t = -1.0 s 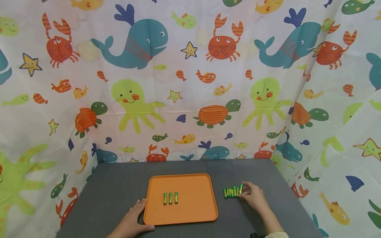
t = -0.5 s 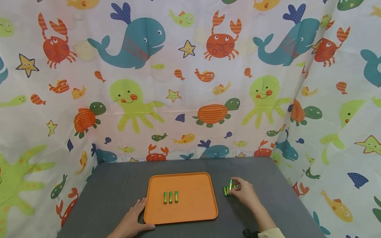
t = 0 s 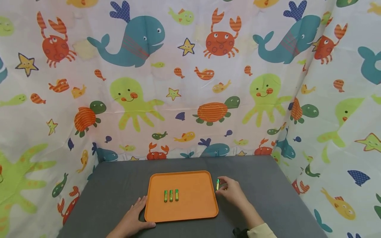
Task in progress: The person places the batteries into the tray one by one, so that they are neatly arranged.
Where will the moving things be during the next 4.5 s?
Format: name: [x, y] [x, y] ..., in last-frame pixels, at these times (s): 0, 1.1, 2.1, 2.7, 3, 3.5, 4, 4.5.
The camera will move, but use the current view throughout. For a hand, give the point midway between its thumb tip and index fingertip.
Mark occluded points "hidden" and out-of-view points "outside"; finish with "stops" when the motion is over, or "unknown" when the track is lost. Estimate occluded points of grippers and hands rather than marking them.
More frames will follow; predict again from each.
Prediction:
green and yellow battery: [218, 184] [191, 185] [177, 194] [175, 194] stops
right hand: [217, 184] [191, 185] [179, 192] [178, 192] [183, 187] [194, 179] [206, 176] [218, 178]

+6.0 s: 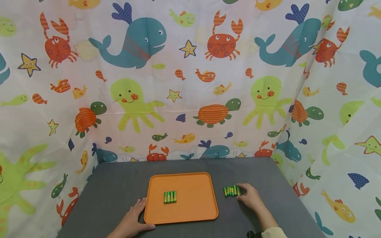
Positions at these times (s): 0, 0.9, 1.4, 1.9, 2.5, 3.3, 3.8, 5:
green and yellow battery: [238, 191] [238, 190] [228, 185] [216, 179] [202, 180] [183, 188] [177, 195] [179, 196]
right hand: [238, 190] [237, 188] [227, 184] [216, 179] [201, 179] [183, 188] [178, 194] [184, 189]

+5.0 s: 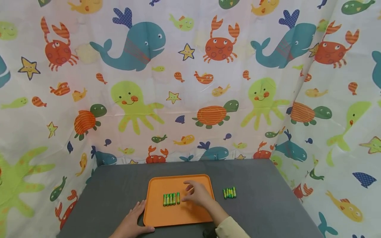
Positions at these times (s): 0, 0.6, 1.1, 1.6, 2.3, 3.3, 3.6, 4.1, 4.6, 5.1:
green and yellow battery: [234, 192] [234, 192] [234, 192] [234, 192] [234, 192] [235, 187] [230, 184] [219, 182] [207, 181] [190, 188]
right hand: [184, 190] [194, 185] [205, 180] [220, 182] [235, 190] [235, 186] [230, 183] [219, 181] [207, 181] [189, 188]

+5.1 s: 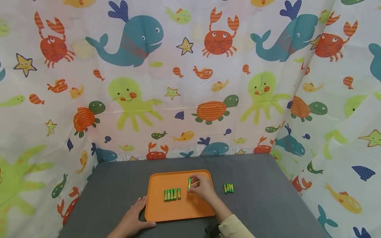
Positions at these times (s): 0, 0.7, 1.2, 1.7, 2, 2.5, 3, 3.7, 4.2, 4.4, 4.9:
green and yellow battery: [190, 183] [182, 192] stops
green and yellow battery: [232, 188] [232, 188] [232, 188] [232, 188] [232, 188] [232, 188] [232, 188] [232, 189] [234, 193] [234, 191] [224, 185]
right hand: [190, 183] [182, 192] [183, 190] [197, 180] [207, 177] [221, 181] [232, 188] [232, 191] [233, 192] [233, 191] [224, 183]

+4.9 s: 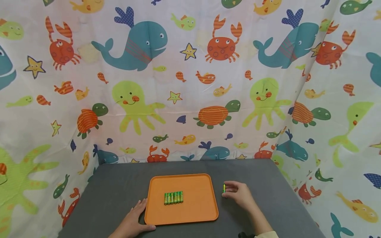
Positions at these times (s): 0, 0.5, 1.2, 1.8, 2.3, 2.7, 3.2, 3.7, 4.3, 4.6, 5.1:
green and yellow battery: [224, 189] [207, 187] [190, 189] [185, 195] stops
right hand: [224, 187] [206, 186] [191, 189] [186, 194] [186, 194] [190, 191] [199, 182] [214, 181] [229, 191] stops

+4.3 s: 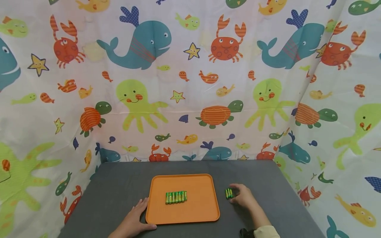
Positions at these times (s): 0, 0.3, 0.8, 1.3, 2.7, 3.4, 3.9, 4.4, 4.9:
green and yellow battery: [232, 193] [231, 193] [233, 193] [217, 187] [188, 195] stops
right hand: [231, 192] [231, 194] [233, 192] [217, 186] [188, 194] [195, 190] [214, 184] [229, 190] [231, 193]

